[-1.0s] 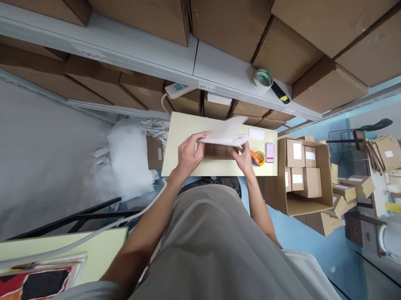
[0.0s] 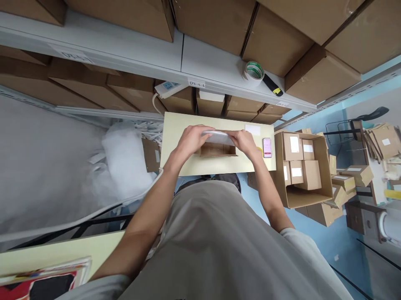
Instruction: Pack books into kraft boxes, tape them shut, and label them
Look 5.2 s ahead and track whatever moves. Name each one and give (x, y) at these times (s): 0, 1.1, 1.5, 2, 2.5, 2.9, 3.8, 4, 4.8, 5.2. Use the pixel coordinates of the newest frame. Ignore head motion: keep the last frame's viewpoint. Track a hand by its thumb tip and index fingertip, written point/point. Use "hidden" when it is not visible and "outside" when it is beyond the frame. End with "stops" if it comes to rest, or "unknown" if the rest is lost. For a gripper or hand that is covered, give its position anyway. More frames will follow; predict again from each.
white wrapped book: (216, 136) (214, 148) (218, 148) (218, 148) hidden hidden hidden hidden hidden hidden
orange and blue tape dispenser: (253, 153) (253, 153) (253, 153) (253, 153) (253, 153) (253, 153) (252, 152) (251, 151) (255, 140) (236, 144)
left hand: (211, 134)/(216, 130) (203, 144)/(205, 139) (199, 151)/(196, 145) (213, 158)/(211, 147) (207, 150)/(207, 139) (204, 146)/(206, 148) (219, 146)/(222, 145) (226, 147)/(228, 146) (252, 150)/(249, 150) (223, 143)/(224, 139)
right hand: (230, 136)/(223, 134) (226, 146)/(223, 144) (229, 157)/(234, 150) (227, 156)/(234, 145) (232, 145)/(232, 140) (233, 148)/(230, 148) (248, 158)/(252, 153) (248, 158)/(251, 152) (252, 148)/(244, 144) (235, 154)/(233, 150)

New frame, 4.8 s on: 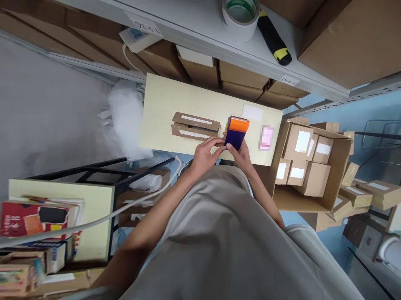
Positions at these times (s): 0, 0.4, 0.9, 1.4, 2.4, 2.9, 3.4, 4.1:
orange and blue tape dispenser: (236, 133) (197, 134) (174, 143) (179, 147) (192, 128) (196, 129) (227, 134) (233, 139)
left hand: (227, 146)/(226, 145) (172, 131)/(187, 124) (147, 130)/(159, 131) (153, 124)/(157, 128) (176, 124)/(175, 126) (179, 123)/(179, 123) stops
right hand: (227, 143)/(225, 134) (194, 148)/(203, 140) (175, 158)/(188, 152) (174, 155)/(194, 155) (181, 133)/(206, 134) (185, 134)/(208, 135) (216, 143)/(235, 143) (230, 143)/(236, 140)

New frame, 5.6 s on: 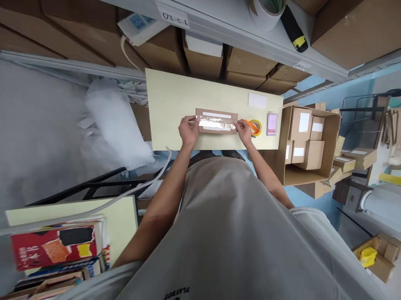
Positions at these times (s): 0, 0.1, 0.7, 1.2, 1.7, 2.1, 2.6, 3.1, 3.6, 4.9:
kraft cardboard box: (217, 122) (216, 123) (196, 114) stops
orange and blue tape dispenser: (253, 127) (253, 127) (253, 127) (250, 124) (248, 121) (240, 130) (236, 140) (238, 147) (240, 150) (245, 129)
left hand: (197, 119)/(196, 118) (196, 120)/(196, 118) (195, 139)/(191, 129) (190, 132)/(184, 127) (240, 148)/(238, 145) (240, 145)/(237, 142) (231, 149)/(226, 143) (231, 148)/(230, 146) (235, 151)/(232, 151) (207, 138)/(207, 140)

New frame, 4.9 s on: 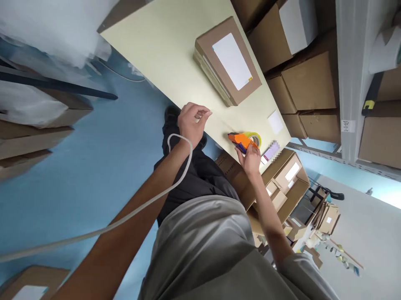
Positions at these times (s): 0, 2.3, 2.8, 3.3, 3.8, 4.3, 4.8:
kraft cardboard box: (229, 62) (254, 84) (244, 78) (229, 83) (232, 89) (236, 87) (235, 94)
orange and blue tape dispenser: (244, 142) (265, 116) (255, 115) (226, 119) (240, 144) (250, 124) (233, 134)
left hand: (210, 111)/(208, 114) (247, 124)/(246, 110) (235, 91)/(230, 71) (245, 95)/(241, 74) (247, 99)/(245, 81) (241, 111)/(249, 91) (232, 123)/(240, 114)
right hand: (235, 148)/(244, 146) (262, 115)/(258, 121) (249, 116)/(251, 116) (215, 121)/(209, 117) (232, 147)/(234, 143) (246, 129)/(244, 125) (233, 139)/(228, 132)

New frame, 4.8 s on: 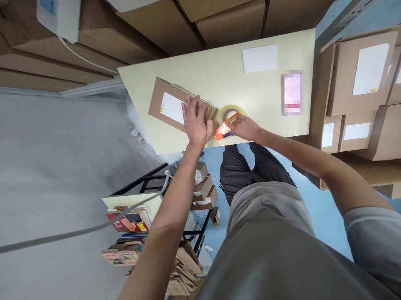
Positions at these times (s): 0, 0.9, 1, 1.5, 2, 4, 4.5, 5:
kraft cardboard box: (180, 107) (182, 108) (182, 108) (181, 109) (186, 112) (190, 106) (188, 113) (182, 113)
orange and blue tape dispenser: (229, 122) (226, 77) (229, 79) (243, 87) (243, 87) (243, 87) (242, 88) (233, 89)
left hand: (214, 120)/(211, 104) (216, 117)/(212, 108) (217, 117)/(213, 108) (215, 117)/(205, 100) (216, 122)/(204, 99) (164, 129)/(161, 109) (166, 126)/(148, 103) (207, 116)/(208, 100)
right hand: (234, 125)/(228, 123) (216, 89)/(219, 84) (224, 90)/(227, 82) (226, 108)/(225, 97) unknown

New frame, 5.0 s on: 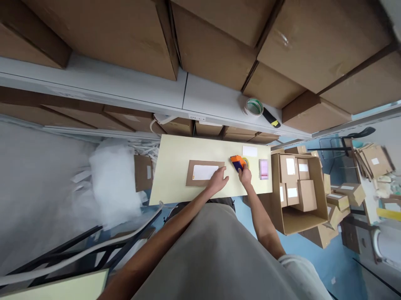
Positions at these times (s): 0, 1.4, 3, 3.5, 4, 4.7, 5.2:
orange and blue tape dispenser: (239, 163) (207, 99) stops
white paper label: (250, 151) (250, 151) (250, 150) (251, 150) (252, 148) (238, 149) (239, 149)
left hand: (227, 176)/(228, 167) (233, 157)/(230, 160) unknown
right hand: (238, 165)/(240, 164) (243, 146)/(244, 137) (253, 152)/(252, 155) (257, 151)/(254, 152) (244, 153)/(240, 154) (239, 146)/(240, 152) (239, 146)/(238, 152)

